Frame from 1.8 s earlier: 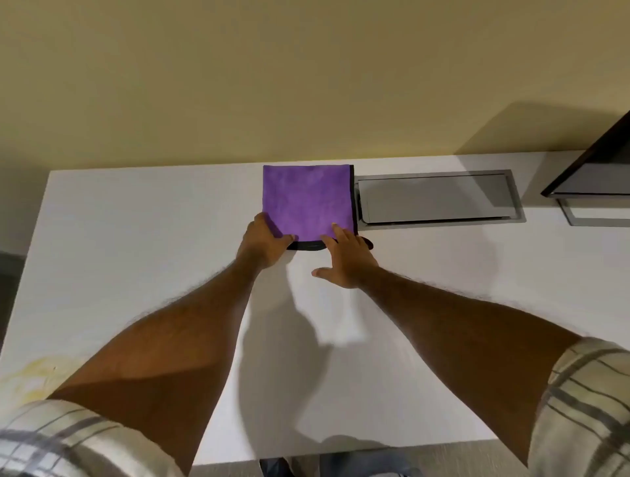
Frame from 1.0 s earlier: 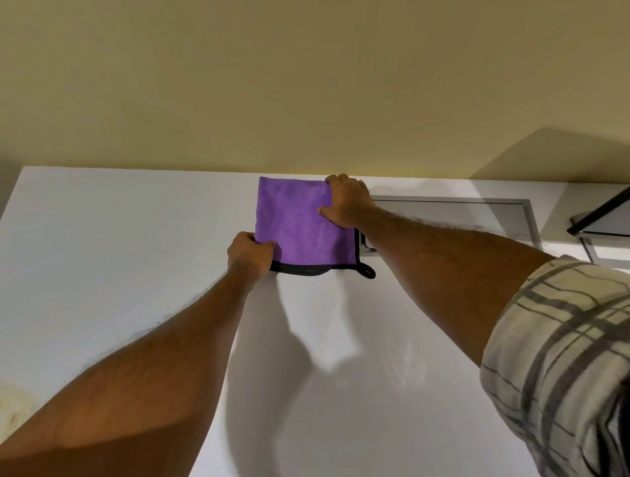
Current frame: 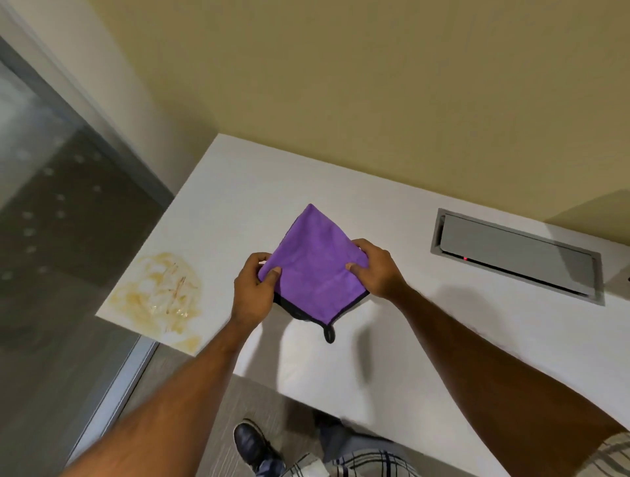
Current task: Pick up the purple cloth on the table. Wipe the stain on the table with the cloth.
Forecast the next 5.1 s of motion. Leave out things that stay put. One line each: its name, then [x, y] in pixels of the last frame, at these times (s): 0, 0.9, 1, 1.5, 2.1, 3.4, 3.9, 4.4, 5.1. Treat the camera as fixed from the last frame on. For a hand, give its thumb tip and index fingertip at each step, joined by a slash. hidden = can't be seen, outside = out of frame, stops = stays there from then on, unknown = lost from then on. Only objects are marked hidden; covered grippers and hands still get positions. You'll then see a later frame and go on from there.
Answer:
purple cloth with black trim: [314, 268] [199, 332] [199, 333] [186, 303] [196, 306] [213, 300] [223, 297] [219, 300] [217, 325]
left hand: [275, 267]/[274, 260] [159, 355]/[155, 348] [162, 353]/[158, 345] [146, 314]/[147, 309] [154, 320]/[154, 306] [86, 374]/[79, 351] [86, 378]/[79, 356] [82, 381]/[74, 361] [99, 382]/[92, 360]
right hand: [347, 264]/[349, 250] [207, 330]/[229, 303] [200, 326]/[230, 296] [198, 284]/[203, 277] [183, 271]/[195, 259] [175, 312]/[192, 292] [193, 310]/[203, 298] [184, 312]/[198, 296] [178, 342]/[197, 323]

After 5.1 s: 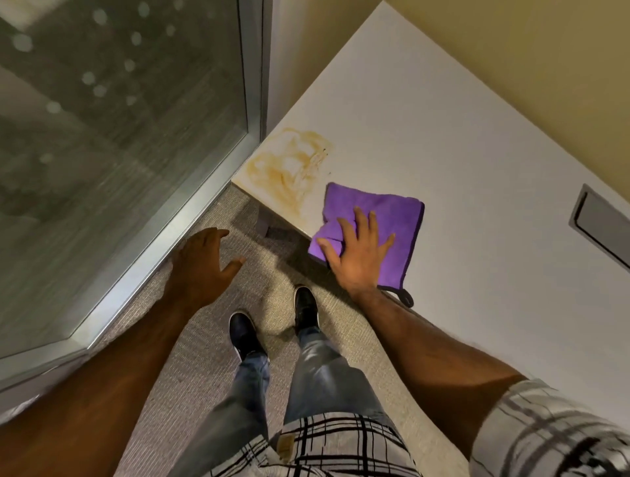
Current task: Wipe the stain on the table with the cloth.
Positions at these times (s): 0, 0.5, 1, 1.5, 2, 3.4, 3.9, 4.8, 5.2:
purple cloth with black trim: [370, 234] [378, 202] [389, 209] [392, 214] [368, 212] [358, 237] [340, 221] [337, 220] [304, 194]
left hand: [245, 258]/[229, 232] [249, 254]/[232, 223] [236, 254]/[219, 223] [229, 251]/[212, 220] [230, 259]/[214, 227] [216, 270]/[202, 245] [216, 280]/[202, 253] [193, 273]/[172, 246] [203, 266]/[183, 239]
right hand: [327, 240]/[341, 225] [332, 199]/[354, 176] [355, 194]/[371, 184] [361, 212]/[370, 196] [340, 229]/[342, 212] [326, 280]/[323, 254] [318, 266]/[310, 240] [319, 270]/[308, 241] [277, 240]/[271, 215]

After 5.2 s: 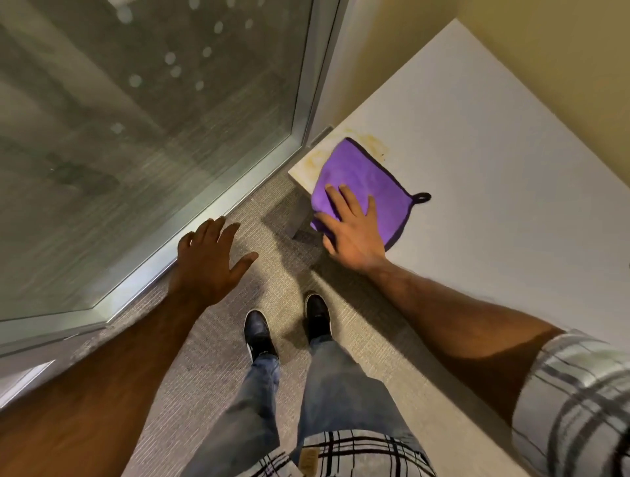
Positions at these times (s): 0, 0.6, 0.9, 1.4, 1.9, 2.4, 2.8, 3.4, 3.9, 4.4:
purple cloth with black trim: [358, 196] [369, 209] [333, 171] [355, 199] [329, 164] [365, 200] [347, 161] [392, 195] [367, 138] [344, 141]
left hand: [251, 252]/[233, 223] [249, 248]/[234, 220] [247, 239]/[227, 208] [237, 244]/[214, 213] [234, 250]/[210, 221] [237, 244]/[214, 218] [245, 240]/[220, 211] [267, 232]/[242, 208] [272, 229]/[248, 206] [263, 216]/[236, 196]
right hand: [324, 238]/[320, 212] [337, 258]/[326, 225] [299, 211]/[291, 186] [315, 231]/[319, 194] [279, 177]/[292, 148] [335, 233]/[342, 201] [309, 188]/[323, 158] [359, 206]/[387, 176] [329, 157]/[353, 111] [300, 165]/[311, 137]

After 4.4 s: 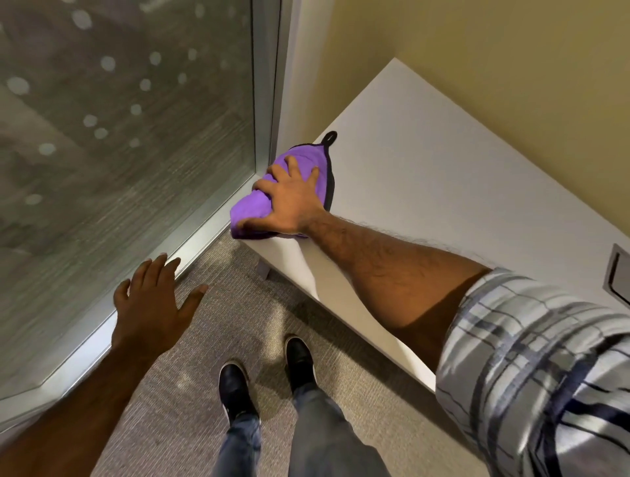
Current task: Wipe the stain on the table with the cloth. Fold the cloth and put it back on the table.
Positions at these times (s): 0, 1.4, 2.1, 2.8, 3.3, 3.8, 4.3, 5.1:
purple cloth with black trim: [289, 191] [330, 292] [373, 288] [346, 188] [328, 166] [271, 206] [285, 252] [400, 334]
left hand: [202, 285]/[174, 262] [185, 334]/[160, 297] [225, 310]/[203, 269] [233, 292]/[210, 252] [227, 303]/[202, 266] [220, 317]/[193, 280] [209, 316]/[183, 275] [287, 332]/[268, 305]
right hand: [240, 223]/[255, 188] [325, 330]/[313, 316] [333, 325]/[361, 272] [310, 207]/[336, 171] [296, 188]/[315, 149] [239, 253]/[240, 209] [280, 309]/[269, 286] [400, 382]/[401, 350]

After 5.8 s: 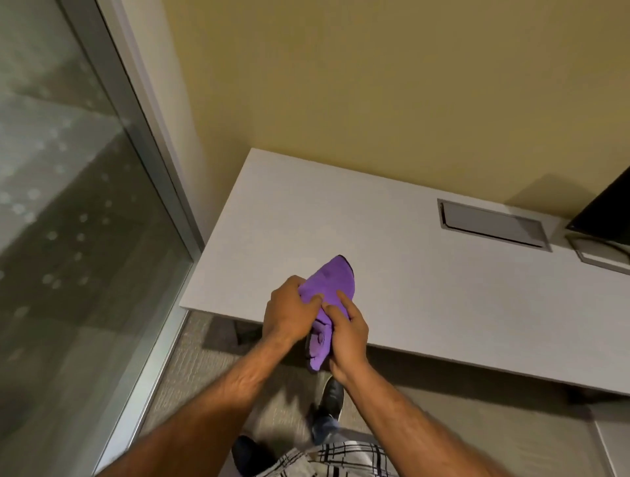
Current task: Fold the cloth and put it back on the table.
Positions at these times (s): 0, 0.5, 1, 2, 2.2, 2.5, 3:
purple cloth with black trim: [326, 302] [384, 262] [418, 230] [419, 205] [414, 206] stops
left hand: [323, 290]/[315, 290] [378, 245]/[381, 240] [412, 203]/[421, 201] [399, 178]/[393, 184] [396, 178]/[389, 186] [401, 193]/[385, 180] [413, 214]/[406, 198]
right hand: [326, 305]/[333, 293] [390, 278]/[421, 260] [440, 246]/[447, 241] [444, 195]/[444, 196] [439, 194]/[439, 196] [434, 195]/[440, 192] [411, 215]/[417, 202]

